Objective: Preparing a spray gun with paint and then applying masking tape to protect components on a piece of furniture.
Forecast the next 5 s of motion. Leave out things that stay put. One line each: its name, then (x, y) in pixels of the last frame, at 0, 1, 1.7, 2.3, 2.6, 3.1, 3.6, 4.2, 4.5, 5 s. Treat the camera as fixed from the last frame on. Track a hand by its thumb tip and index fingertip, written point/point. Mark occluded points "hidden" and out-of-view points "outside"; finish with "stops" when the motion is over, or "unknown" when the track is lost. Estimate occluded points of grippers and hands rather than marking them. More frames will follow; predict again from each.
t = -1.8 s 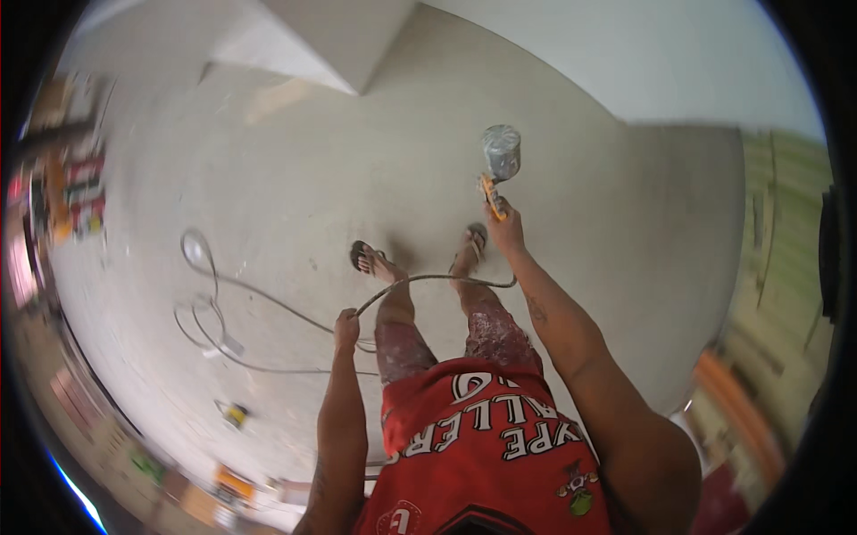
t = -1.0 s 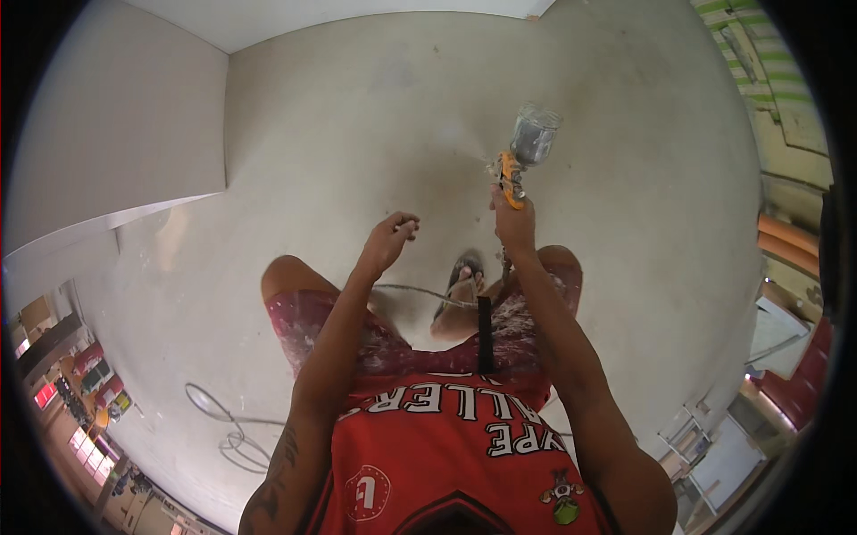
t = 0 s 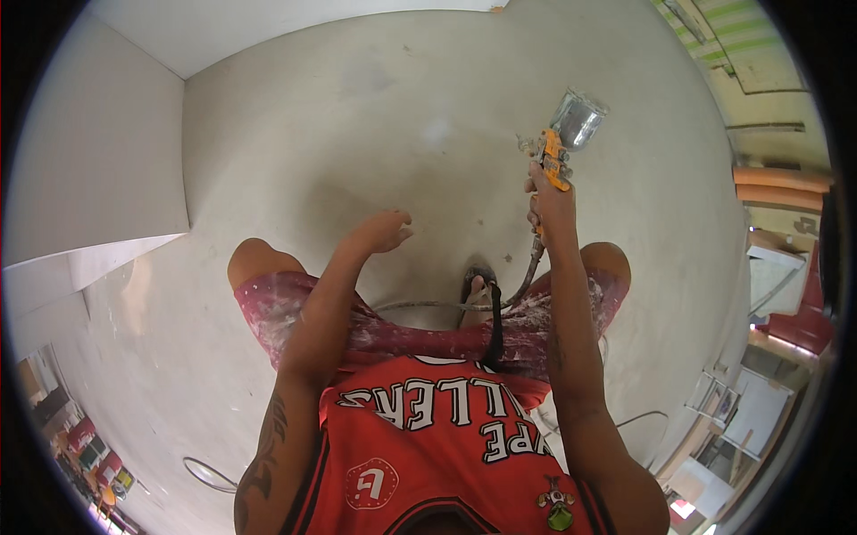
orange spray gun with metal paint cup: (558, 147) (561, 160) (557, 159) (562, 159) (562, 157) (558, 152) (559, 150) (556, 152) (574, 147) (581, 158)
long gray air hose: (422, 304) (460, 272) (474, 266) (472, 262) (476, 263) (475, 265) (474, 260) (475, 261) (435, 277) (420, 284)
left hand: (411, 231)/(407, 223) (512, 133)/(526, 148) (508, 136)/(529, 146) (513, 139)/(533, 141) (514, 132)/(525, 129) (507, 116)/(521, 129) (509, 116)/(523, 124) (502, 124)/(514, 114) (481, 202)/(487, 194) (389, 303)/(381, 298)
right hand: (532, 169)/(531, 183) (534, 179)/(525, 180) (532, 177)/(524, 179) (536, 176)/(530, 179) (535, 174)/(527, 175) (529, 172)/(521, 170) (529, 172)/(520, 170) (532, 174)/(522, 172) (544, 160)/(533, 176) (556, 164)/(548, 186)

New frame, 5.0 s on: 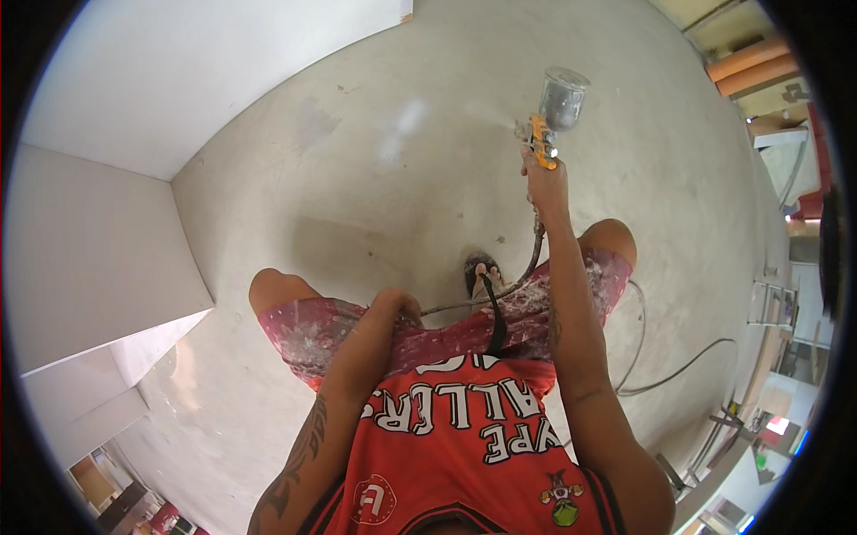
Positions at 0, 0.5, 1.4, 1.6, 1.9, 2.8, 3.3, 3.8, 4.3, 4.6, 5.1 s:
orange spray gun with metal paint cup: (546, 130) (553, 126) (548, 120) (550, 123) (555, 126) (557, 130) (555, 127) outside hidden outside outside
long gray air hose: (439, 308) (436, 303) (480, 277) (491, 269) (512, 257) (521, 257) (514, 253) (428, 253) (296, 218) (303, 259) (268, 315)
left hand: (420, 332)/(413, 329) (410, 328)/(405, 316) (547, 149)/(556, 135) (548, 150)/(559, 140) (553, 152)/(560, 142) (557, 149)/(562, 141) (555, 149)/(560, 141) (419, 297)/(412, 294) (201, 328)/(196, 328) (252, 404)/(241, 399) (275, 347)/(275, 371)
right hand: (524, 146)/(525, 170) (530, 142)/(523, 158) (514, 160)/(507, 163) (517, 160)/(514, 166) (523, 158)/(520, 163) (527, 162)/(527, 167) (529, 157)/(525, 167) (583, 2)/(569, 11) outside outside outside

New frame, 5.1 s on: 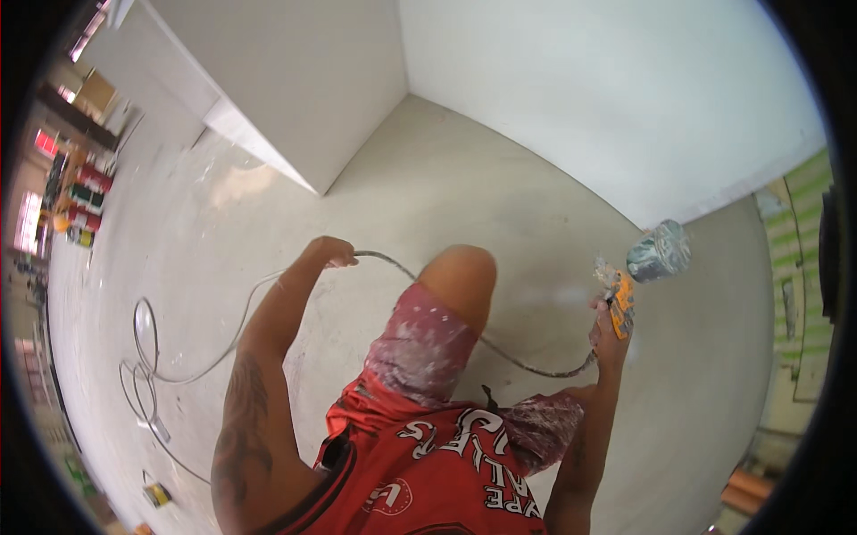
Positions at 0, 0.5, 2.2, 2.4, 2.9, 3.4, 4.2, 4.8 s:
orange spray gun with metal paint cup: (627, 281) (602, 207) (626, 505) stops
long gray air hose: (364, 253) (309, 308) (486, 532) stops
left hand: (356, 264)/(341, 267) (343, 352)/(338, 327) (453, 532)/(433, 525) outside outside (43, 189)/(49, 198) unknown
right hand: (599, 302)/(594, 307) (569, 265)/(568, 270) (519, 209)/(503, 197) (558, 192)/(556, 193) (198, 193)/(231, 205) (69, 122)/(75, 122) unknown

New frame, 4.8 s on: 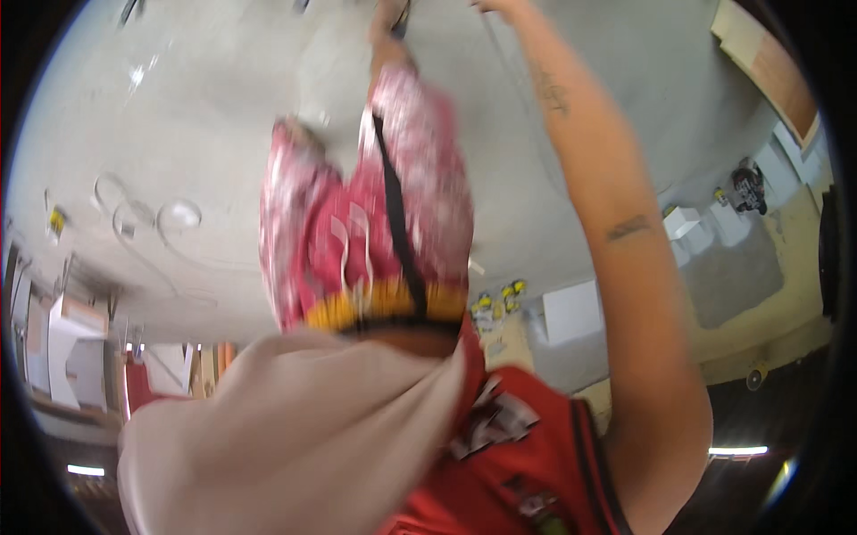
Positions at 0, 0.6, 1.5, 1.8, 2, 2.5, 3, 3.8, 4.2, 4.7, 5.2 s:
roll of cream masking tape: hidden outside (197, 456) (215, 456) (236, 455) (258, 449) (282, 441) (314, 429) stops
left hand: (294, 354)/(307, 342) (279, 242)/(310, 217) (207, 447)/(204, 452) (225, 452)/(226, 453) (241, 451)/(243, 450) (261, 444)/(262, 444) (284, 437)/(285, 437) (314, 425)/(315, 425) stops
right hand: outside outside (188, 465)/(192, 459) (209, 461)/(212, 457) (230, 456)/(233, 453) (255, 449)/(257, 446) (280, 441)/(282, 440) (312, 431)/(313, 429) (318, 426)/(319, 423) stops

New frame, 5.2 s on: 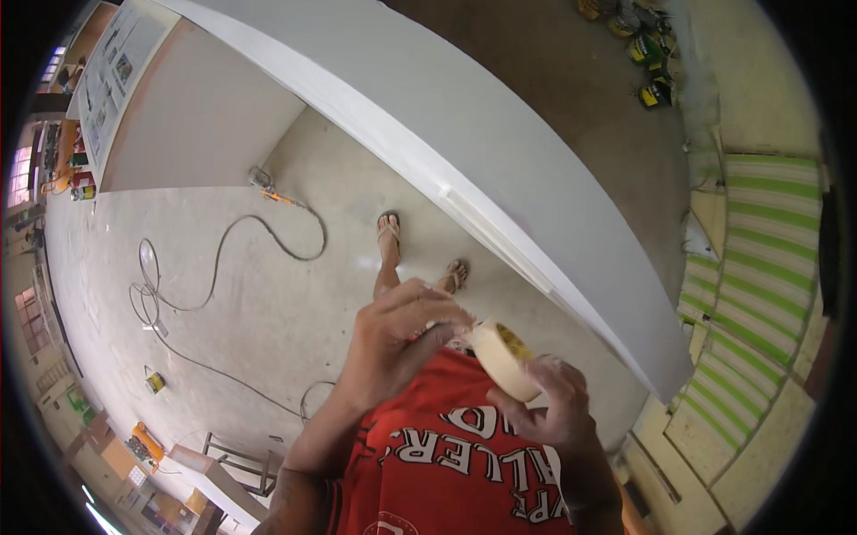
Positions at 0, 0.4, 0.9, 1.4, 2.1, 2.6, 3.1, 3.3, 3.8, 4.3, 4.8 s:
roll of cream masking tape: (506, 360) (584, 370) (558, 328) (554, 333) (552, 328) (552, 329) (552, 331) (551, 330) (550, 332) (551, 333) (553, 355)
left hand: (454, 328)/(460, 318) (421, 200)/(421, 193) (433, 179)/(421, 170) (442, 173)/(428, 167) (435, 171)/(422, 165) (430, 167)/(417, 167) (427, 171)/(418, 170) (420, 189)/(415, 174) (447, 205)/(438, 176) (416, 208)/(431, 179) (390, 210)/(422, 173)
right hand: (486, 401)/(507, 361) (553, 374)/(561, 326) (562, 342)/(559, 287) (558, 339)/(558, 291) (559, 338)/(559, 291) (556, 340)/(558, 291) (557, 342)/(558, 294) (557, 340)/(558, 294) (555, 340)/(558, 292) (552, 339)/(554, 290) (553, 340)/(561, 297)

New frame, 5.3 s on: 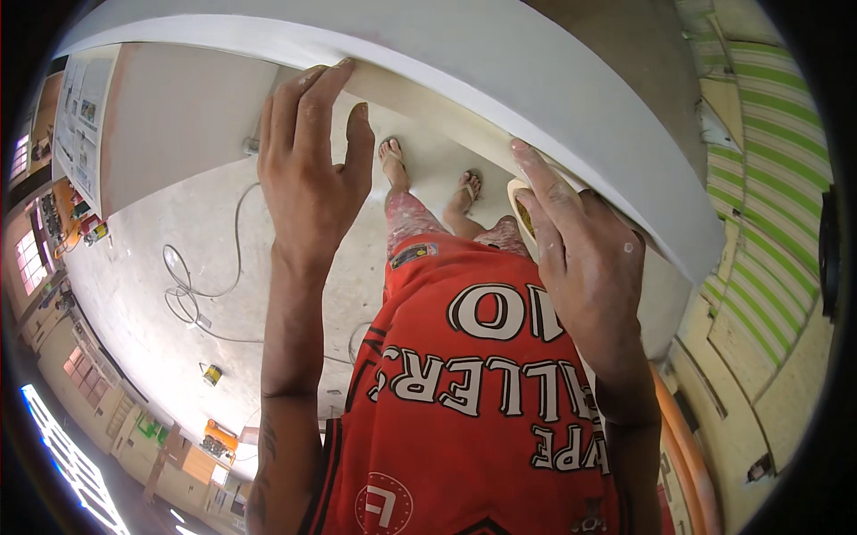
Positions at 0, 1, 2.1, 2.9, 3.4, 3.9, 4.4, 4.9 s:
roll of cream masking tape: (532, 211) (531, 209) (555, 215) (539, 211) (505, 198) (465, 160) (465, 149) (455, 129)
left hand: (350, 108)/(351, 66) (342, 108)/(352, 66) (408, 143)/(453, 118) (417, 145)/(467, 124) (414, 141)/(465, 129) (396, 117)/(436, 98) (412, 136)/(439, 106) (416, 128)/(435, 100)
right hand: (530, 200)/(520, 146) (533, 200)/(521, 152) (546, 224)/(549, 178) (546, 210)/(540, 165) (507, 193)/(504, 157) (474, 165)/(492, 130) (475, 144)/(508, 127) (460, 129)/(502, 100)

